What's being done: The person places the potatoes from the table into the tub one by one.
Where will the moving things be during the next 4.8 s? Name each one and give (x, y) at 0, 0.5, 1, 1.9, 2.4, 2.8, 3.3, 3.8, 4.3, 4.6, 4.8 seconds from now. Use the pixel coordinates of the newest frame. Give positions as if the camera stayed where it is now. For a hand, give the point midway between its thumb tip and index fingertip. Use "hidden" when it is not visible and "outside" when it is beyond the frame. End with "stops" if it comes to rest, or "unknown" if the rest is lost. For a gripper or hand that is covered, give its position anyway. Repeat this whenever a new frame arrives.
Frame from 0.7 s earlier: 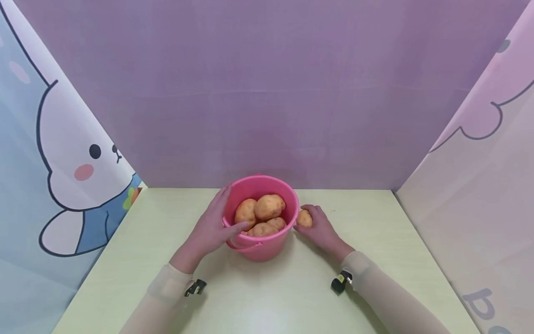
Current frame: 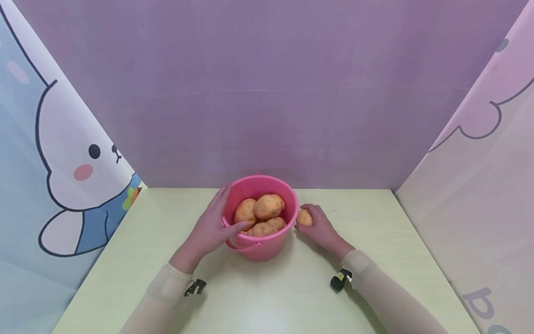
light brown potato: (305, 220) (306, 218) (308, 213) (312, 203) (311, 199) (312, 196) (314, 192) (314, 188) (308, 186) (303, 185) (300, 185)
right hand: (295, 217) (296, 216) (299, 209) (303, 200) (302, 197) (303, 195) (303, 191) (304, 187) (298, 185) (292, 185) (289, 185)

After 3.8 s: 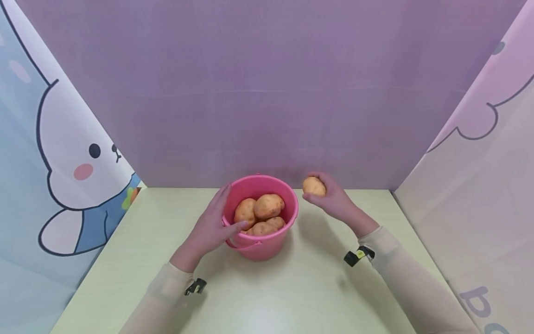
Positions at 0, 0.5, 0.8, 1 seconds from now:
light brown potato: (315, 187) (309, 186) (304, 185) (300, 185)
right hand: (304, 186) (298, 184) (292, 184) (289, 184)

